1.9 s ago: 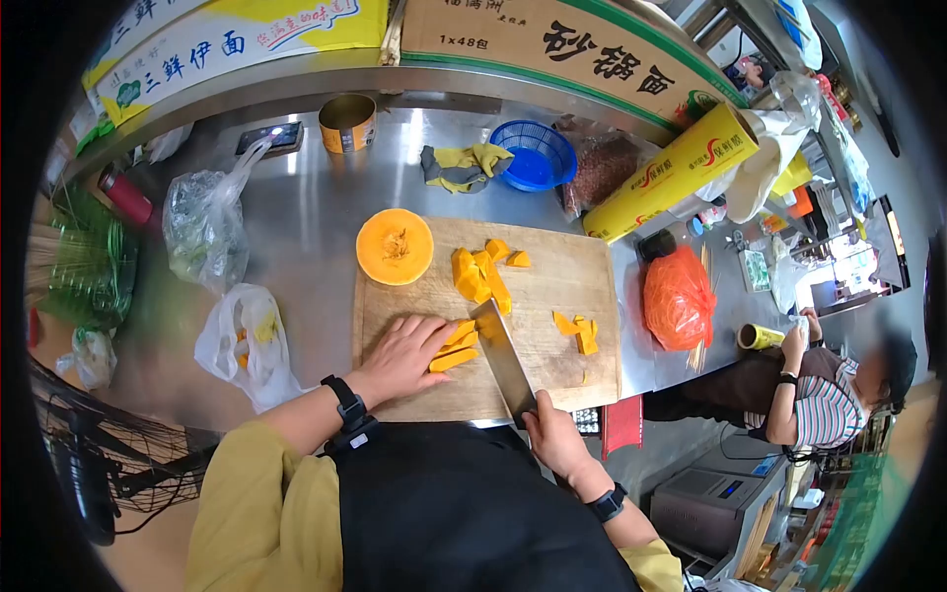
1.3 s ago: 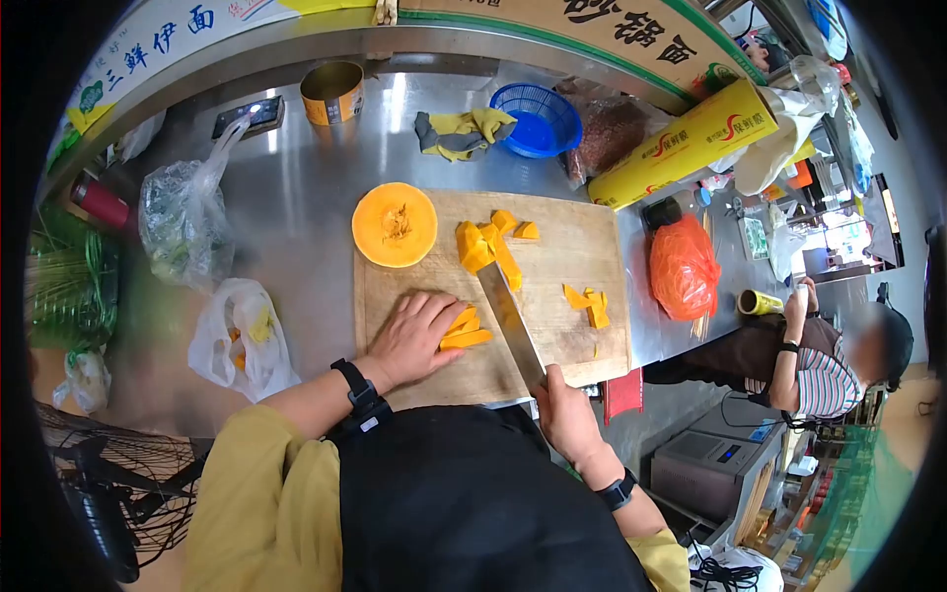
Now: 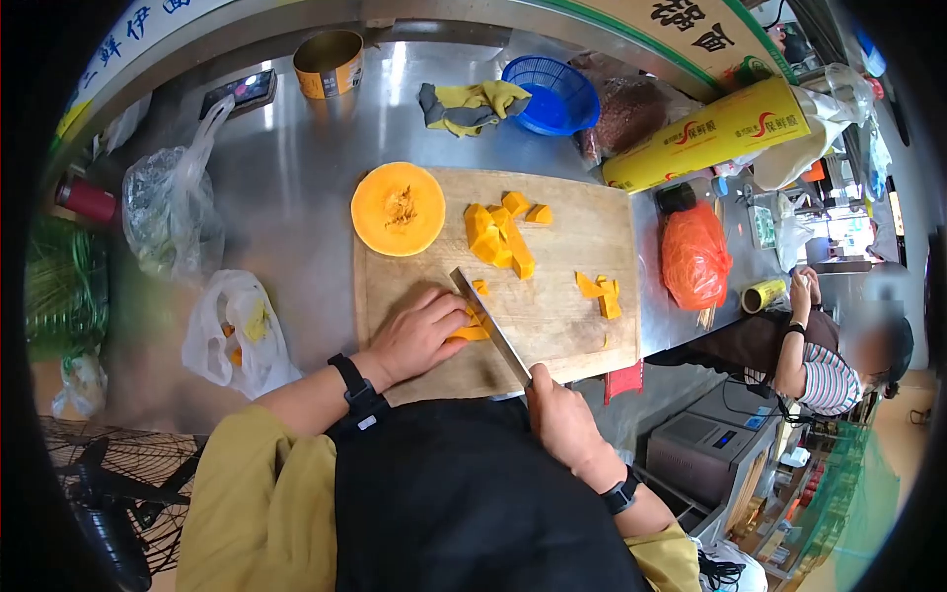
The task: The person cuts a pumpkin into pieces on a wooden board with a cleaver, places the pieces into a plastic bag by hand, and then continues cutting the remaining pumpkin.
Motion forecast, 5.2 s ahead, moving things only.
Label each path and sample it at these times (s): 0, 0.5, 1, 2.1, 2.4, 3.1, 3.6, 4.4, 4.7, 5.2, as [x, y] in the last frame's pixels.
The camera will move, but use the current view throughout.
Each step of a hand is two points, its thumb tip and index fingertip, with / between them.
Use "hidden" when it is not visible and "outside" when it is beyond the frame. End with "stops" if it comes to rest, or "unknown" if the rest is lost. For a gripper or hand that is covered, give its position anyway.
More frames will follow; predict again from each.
steel cleaver: [491, 327] [489, 306] [474, 309] [474, 330] [458, 312] [459, 317] [447, 324] [437, 338] [442, 318] [454, 328]
bunch of pumpkin strips and cubes: [468, 324] [468, 324] [467, 326] [460, 329] [461, 333] [455, 335] [455, 336] [451, 325] [467, 302] [465, 315]
left hand: [462, 346]/[463, 325] [461, 345]/[462, 325] [464, 345]/[463, 324] [446, 351]/[444, 329] [448, 351]/[449, 329] [440, 355]/[436, 337] [430, 361]/[426, 354] [429, 359]/[420, 356] [429, 356]/[431, 353] [402, 310]/[457, 326]
right hand: [531, 396]/[538, 386] [514, 373]/[526, 359] [507, 374]/[518, 359] [517, 396]/[523, 383] [494, 378]/[504, 360] [497, 382]/[505, 366] [494, 389]/[497, 374] [485, 391]/[490, 370] [485, 370]/[491, 354] [491, 398]/[484, 363]

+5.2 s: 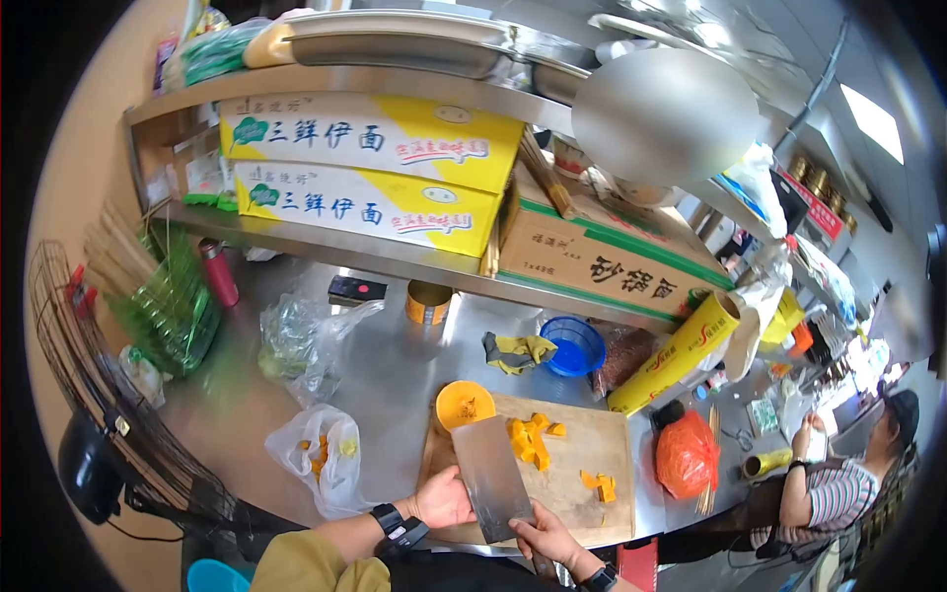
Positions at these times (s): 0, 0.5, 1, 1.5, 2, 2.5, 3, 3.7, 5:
steel cleaver: [493, 478] [530, 493] [555, 511] [543, 513] [524, 508] [445, 492] [365, 485] [380, 470] [674, 487]
bunch of pumpkin strips and cubes: [499, 477] [496, 484] [504, 484] [511, 480] [507, 491] [422, 459] [320, 456] [321, 428] [324, 451]
left hand: [461, 462]/[495, 476] [491, 471]/[503, 473] [496, 496]/[504, 476] [517, 480]/[521, 459] [513, 494]/[506, 462] [432, 461]/[404, 433] [343, 443]/[336, 435] [325, 436]/[321, 426] [474, 559]/[476, 553]
right hand: [510, 525]/[508, 505] [541, 538]/[543, 521] [560, 548]/[562, 539] [543, 546]/[545, 532] [519, 543]/[521, 533] [456, 525]/[455, 505] [380, 503]/[376, 495] [403, 489]/[397, 477] [675, 516]/[650, 508]

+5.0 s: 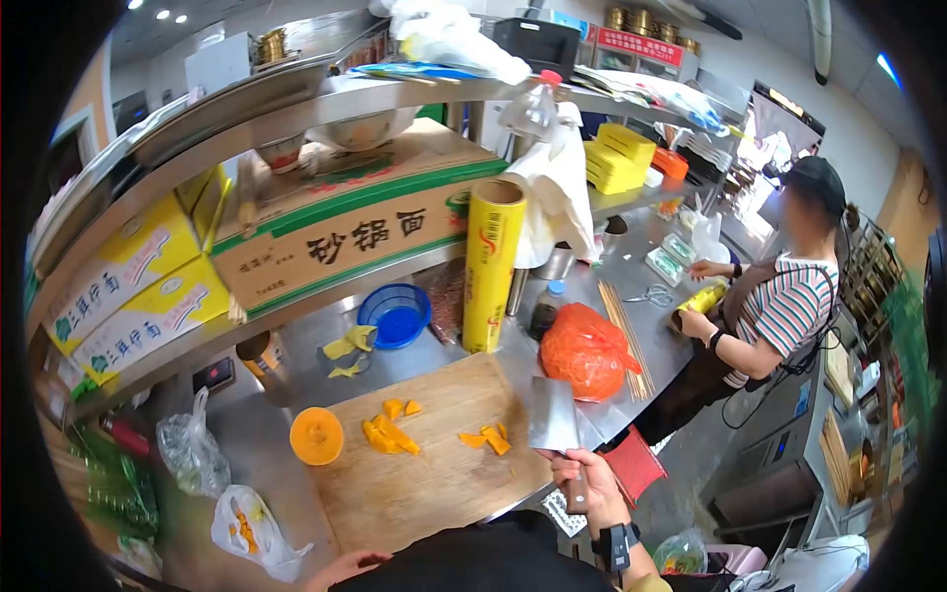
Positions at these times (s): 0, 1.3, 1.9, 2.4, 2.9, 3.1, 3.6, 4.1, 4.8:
steel cleaver: [553, 416] [516, 417] [556, 448] [546, 439] [555, 426] [553, 421] [532, 448] [494, 467] [538, 459]
open yellow tin can: [262, 355] [262, 355] [262, 355] [262, 355] [262, 355] [262, 355] [262, 355] [281, 365] [264, 385]
left hand: [388, 570]/[395, 561] [284, 461]/[278, 445] [262, 387]/[265, 385] [364, 502]/[378, 503] [307, 437]/[334, 454] [262, 412]/[266, 405] [250, 391]/[238, 371] [262, 376]/[259, 372] [267, 406]/[264, 393]
right hand: [570, 449]/[540, 449] [559, 436]/[527, 452] [576, 478]/[546, 478] [564, 465]/[526, 468] [567, 452]/[534, 459] [569, 451]/[536, 459] [561, 482]/[543, 485] [526, 501]/[522, 522] [544, 495]/[539, 481]

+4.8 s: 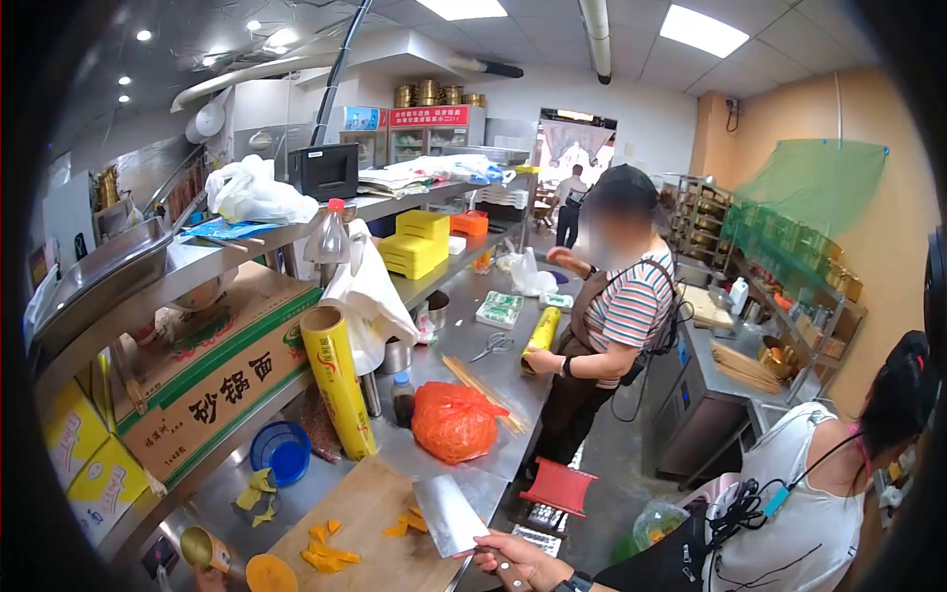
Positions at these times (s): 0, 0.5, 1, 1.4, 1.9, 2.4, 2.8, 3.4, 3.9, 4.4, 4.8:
steel cleaver: [451, 517] [436, 504] [425, 553] [473, 516] [461, 521] [427, 543] [426, 538] [416, 547] [410, 549] [408, 548] [381, 578]
thick pumpkin wedge: [320, 559] [320, 559] [320, 559] [320, 559] [320, 559] [326, 560] [338, 576] outside outside outside outside
left hand: [217, 568]/[208, 558] outside [342, 569]/[337, 557] [394, 533]/[397, 519] [404, 517]/[400, 505] [318, 572]/[310, 550] [331, 580]/[327, 568] outside outside outside outside
right hand: [474, 541]/[464, 533] [473, 538]/[467, 531] [477, 566]/[476, 564] [500, 546]/[498, 543] [488, 550]/[491, 549] [474, 553]/[478, 550] [471, 557]/[475, 553] [464, 566]/[466, 561] [455, 570]/[460, 566] [454, 570]/[458, 566] outside/[433, 591]

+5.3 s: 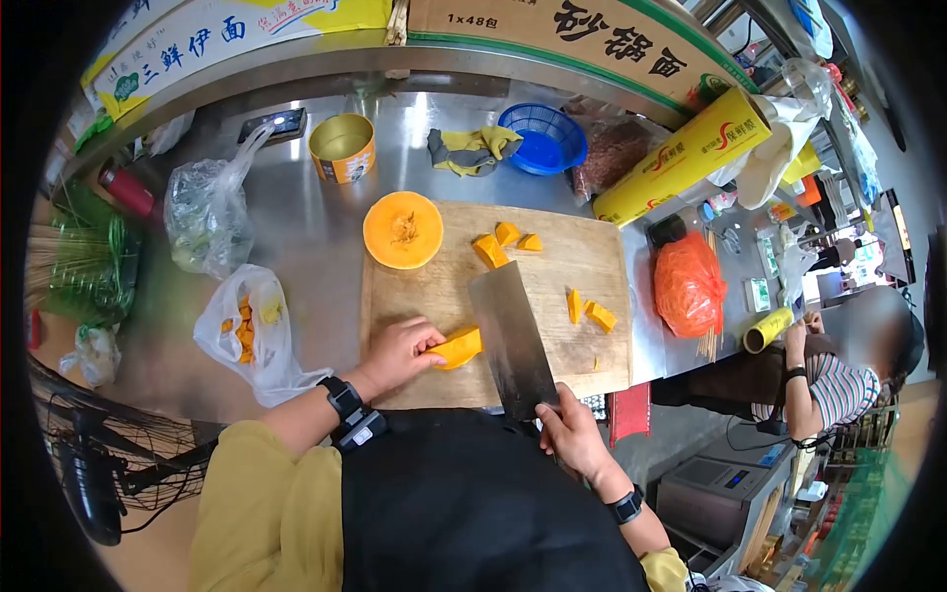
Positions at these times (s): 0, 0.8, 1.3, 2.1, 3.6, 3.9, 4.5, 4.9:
steel cleaver: [513, 342] [505, 346] [500, 343] [481, 339] [570, 367] [564, 359] [511, 350] [497, 336]
left hand: [441, 361]/[439, 344] [441, 360]/[435, 344] [443, 359]/[437, 345] [442, 360]/[437, 345] [456, 339]/[479, 334] [454, 356]/[456, 338] stops
right hand: [537, 409]/[544, 401] [525, 410]/[528, 392] [526, 402]/[519, 385] [513, 392]/[503, 378] [573, 433]/[575, 427] [564, 432]/[564, 420] [522, 416]/[529, 399] [506, 397]/[508, 384]

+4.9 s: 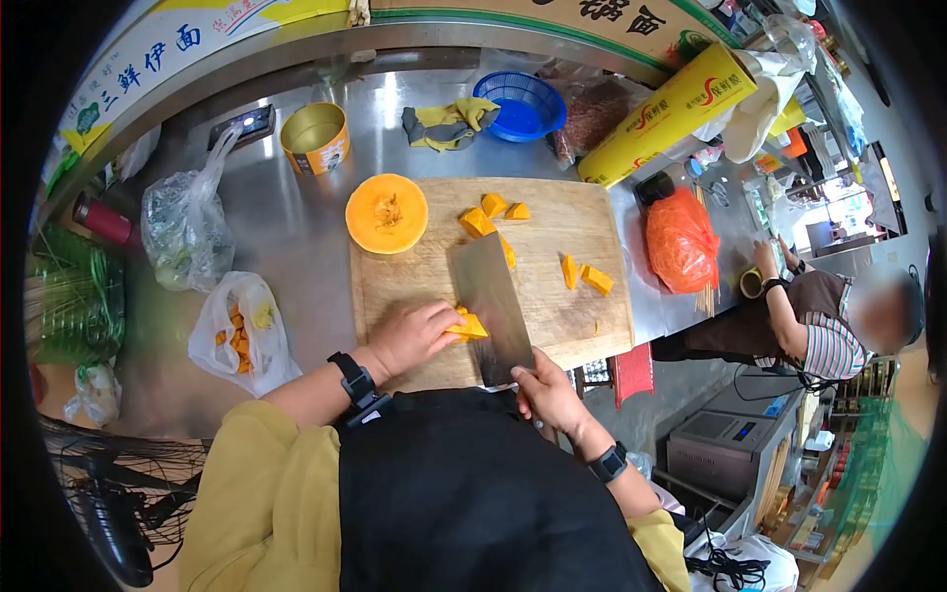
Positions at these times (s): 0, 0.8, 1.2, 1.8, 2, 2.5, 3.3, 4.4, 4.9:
steel cleaver: [494, 311] [548, 325] [621, 359] [613, 311] [575, 302] [545, 334] [552, 307] [496, 303] [482, 311]
thick pumpkin wedge: [465, 326] [502, 336] [580, 353] [572, 314] [516, 311] [464, 299] [476, 272] [466, 305] [463, 299]
thin pumpkin slice: hidden [453, 269] [557, 260] [579, 259] stops
left hand: [457, 338]/[457, 323] [447, 278]/[445, 268] [555, 265]/[556, 254] [586, 313]/[577, 301] [520, 315]/[513, 303] [444, 314]/[447, 280] [468, 296]/[461, 284] [457, 322]/[466, 309] [457, 318]/[466, 306]
right hand: [511, 372]/[511, 358] [559, 396]/[558, 387] [613, 419]/[611, 408] [614, 381]/[611, 367] [593, 379]/[590, 365] [574, 395]/[579, 391] [577, 379]/[586, 383] [539, 373]/[547, 365] [540, 382]/[540, 369]

